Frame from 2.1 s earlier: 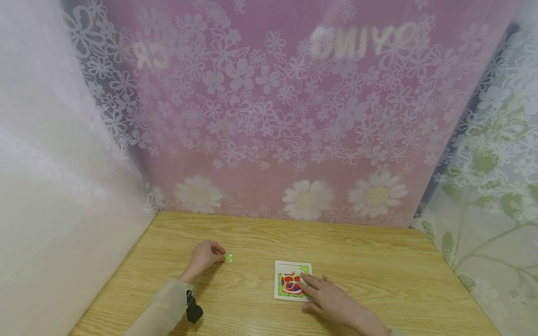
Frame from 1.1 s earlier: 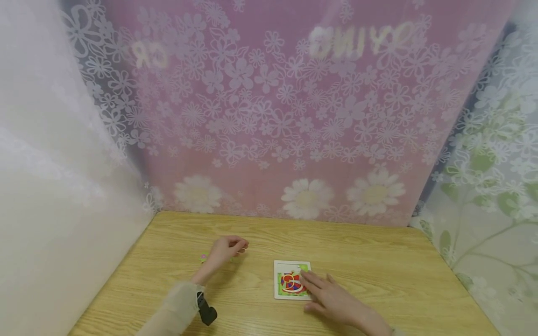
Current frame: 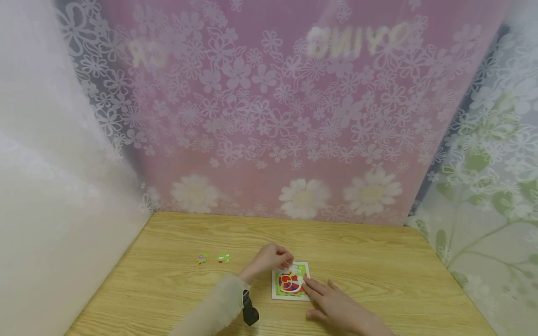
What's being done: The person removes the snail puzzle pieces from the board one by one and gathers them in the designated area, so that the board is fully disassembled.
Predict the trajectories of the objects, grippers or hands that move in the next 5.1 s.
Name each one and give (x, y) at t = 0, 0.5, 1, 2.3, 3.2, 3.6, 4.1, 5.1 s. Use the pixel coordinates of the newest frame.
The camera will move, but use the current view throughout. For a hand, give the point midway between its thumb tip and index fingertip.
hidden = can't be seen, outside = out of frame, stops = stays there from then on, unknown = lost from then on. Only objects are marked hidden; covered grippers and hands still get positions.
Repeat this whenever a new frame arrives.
light green corner puzzle piece: (301, 270) (301, 270) (301, 270) (301, 270) (301, 270) (302, 268) (302, 266) (282, 250)
left hand: (298, 257) (301, 260) (302, 258) (302, 262) (302, 267) (303, 268) (305, 260) (284, 245)

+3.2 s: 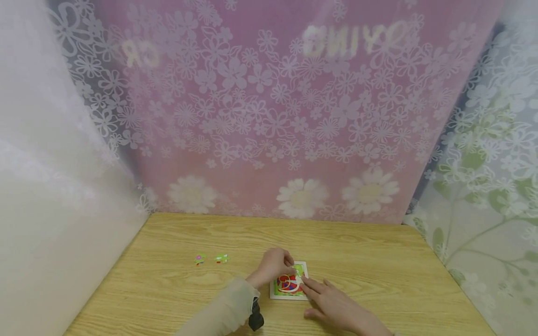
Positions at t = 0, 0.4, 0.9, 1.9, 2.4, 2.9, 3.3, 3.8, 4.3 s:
light green corner puzzle piece: (299, 270) (299, 269) (300, 267) (279, 251) (259, 248) (248, 256) stops
left hand: (300, 268) (301, 269) (303, 261) (281, 246) (263, 241) (253, 250) (253, 253) (253, 255) (255, 241)

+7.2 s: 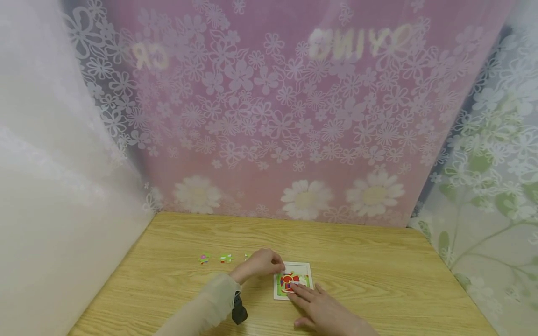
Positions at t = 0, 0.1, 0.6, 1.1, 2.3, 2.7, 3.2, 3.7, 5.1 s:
red and green edge puzzle piece: (284, 279) (284, 279) (284, 279) (284, 279) (284, 277) (284, 277) (284, 278) (283, 269) (233, 257)
left hand: (289, 269) (289, 270) (290, 274) (290, 275) (287, 273) (287, 273) (288, 274) (286, 264) (237, 251)

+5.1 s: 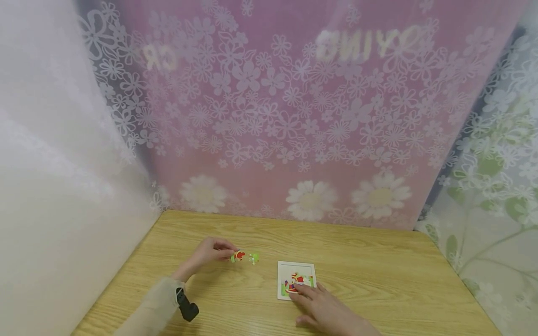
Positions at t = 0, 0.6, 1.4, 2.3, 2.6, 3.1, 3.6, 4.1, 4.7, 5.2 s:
red and green edge puzzle piece: (238, 256) (214, 259) (203, 274) stops
left hand: (241, 250) (218, 255) (208, 269) (210, 254) (218, 250) (247, 247) (282, 253) (299, 262) (304, 271) (303, 272)

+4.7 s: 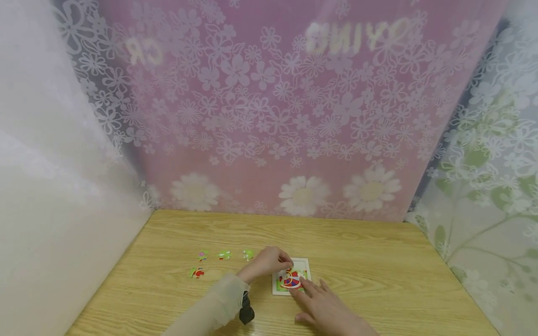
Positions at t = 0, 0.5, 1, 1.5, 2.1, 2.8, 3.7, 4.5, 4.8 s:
red and purple center puzzle piece: (292, 275) (292, 275) (292, 274) (288, 264) (272, 260) (244, 255) (223, 272) stops
left hand: (298, 265) (298, 267) (298, 265) (296, 254) (279, 250) (250, 244) (231, 264) (233, 258) (238, 251)

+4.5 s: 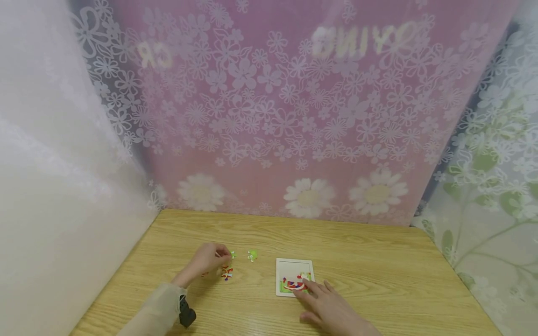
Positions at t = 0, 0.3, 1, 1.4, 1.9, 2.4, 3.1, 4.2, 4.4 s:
left hand: (237, 258) (242, 251) (275, 248) (296, 256) (307, 265) (309, 268) (311, 271) stops
right hand: (301, 300) (302, 300) (317, 302) stops

